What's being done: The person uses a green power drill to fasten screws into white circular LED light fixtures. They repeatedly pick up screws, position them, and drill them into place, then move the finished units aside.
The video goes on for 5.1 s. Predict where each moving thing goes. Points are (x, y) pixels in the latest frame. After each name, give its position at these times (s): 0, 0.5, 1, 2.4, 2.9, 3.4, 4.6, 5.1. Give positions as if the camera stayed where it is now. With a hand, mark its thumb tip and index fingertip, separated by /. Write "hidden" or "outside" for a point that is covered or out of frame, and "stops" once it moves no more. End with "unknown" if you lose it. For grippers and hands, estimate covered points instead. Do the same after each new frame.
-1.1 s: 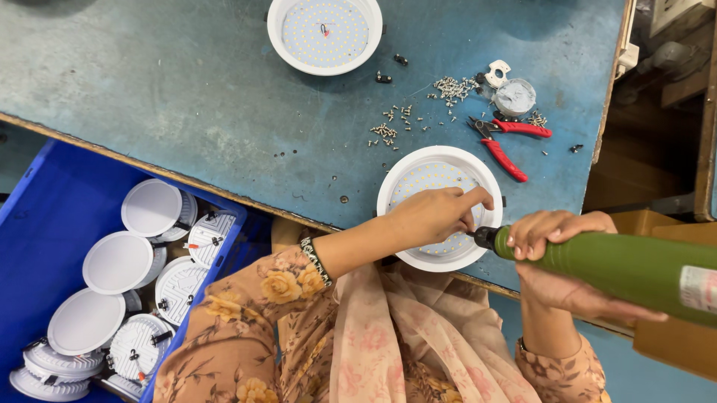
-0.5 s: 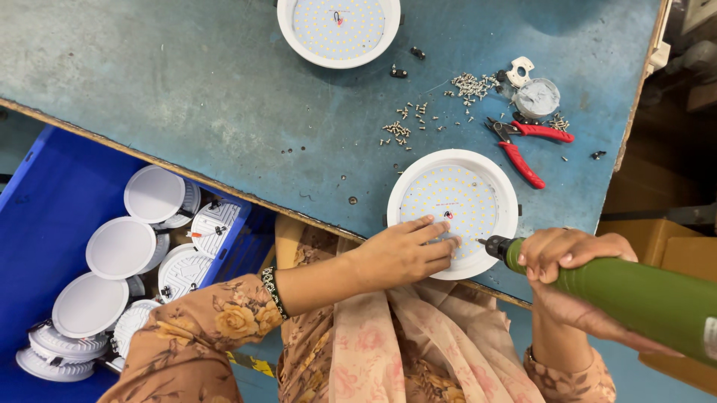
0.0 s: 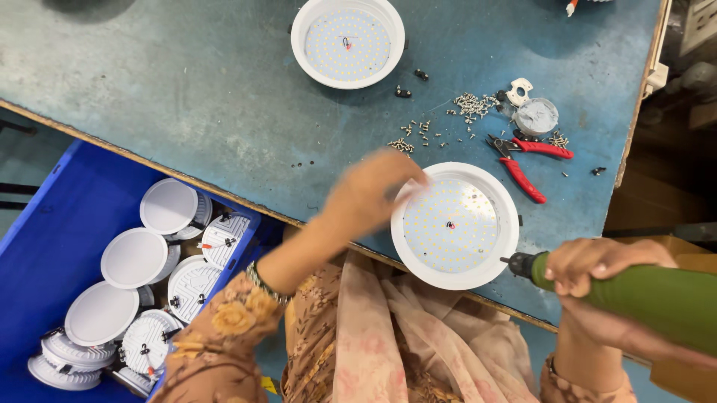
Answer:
green power drill: (627, 298) (624, 290) (608, 273) (544, 154) (537, 137) (514, 110) (625, 199) (604, 246)
small metal screw: hidden (413, 162) (444, 235) (414, 197) hidden hidden hidden hidden
left hand: (416, 201)/(418, 185) (406, 167)/(403, 161) (436, 234)/(437, 209) (420, 194)/(425, 160) (415, 191)/(415, 160) (409, 183)/(407, 180) (394, 142)/(395, 136) (428, 217)/(434, 212)
right hand: outside/(605, 279) outside/(599, 274) outside/(585, 263) (569, 207)/(478, 163) (560, 185)/(473, 155) (548, 152)/(458, 147) (709, 258)/(554, 206) outside/(567, 243)

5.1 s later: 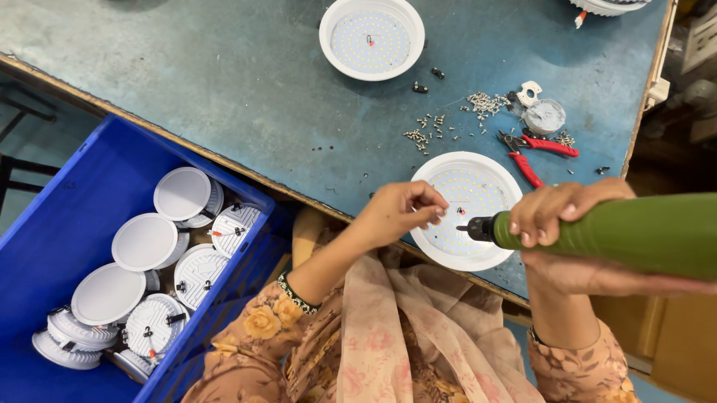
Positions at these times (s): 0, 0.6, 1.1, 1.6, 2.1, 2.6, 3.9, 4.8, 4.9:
green power drill: (605, 232) (599, 231) (584, 235) (580, 254) (564, 259) (551, 262) (593, 272) (630, 296) (629, 293)
small metal screw: (445, 214) (452, 222) (435, 233) hidden hidden hidden hidden hidden hidden
left hand: (438, 208)/(444, 204) (445, 220)/(453, 218) (434, 232)/(451, 201) (434, 235)/(450, 207) (419, 233)/(424, 230) (422, 234)/(424, 231) (453, 253)/(453, 242) (477, 243)/(478, 241) (476, 244)/(478, 242)
right hand: outside/(571, 229) outside/(581, 228) (638, 288)/(517, 226) (611, 305)/(507, 236) (604, 306)/(507, 239) (589, 300)/(504, 244) (682, 342)/(571, 257) (672, 341)/(594, 270) (669, 344)/(590, 269)

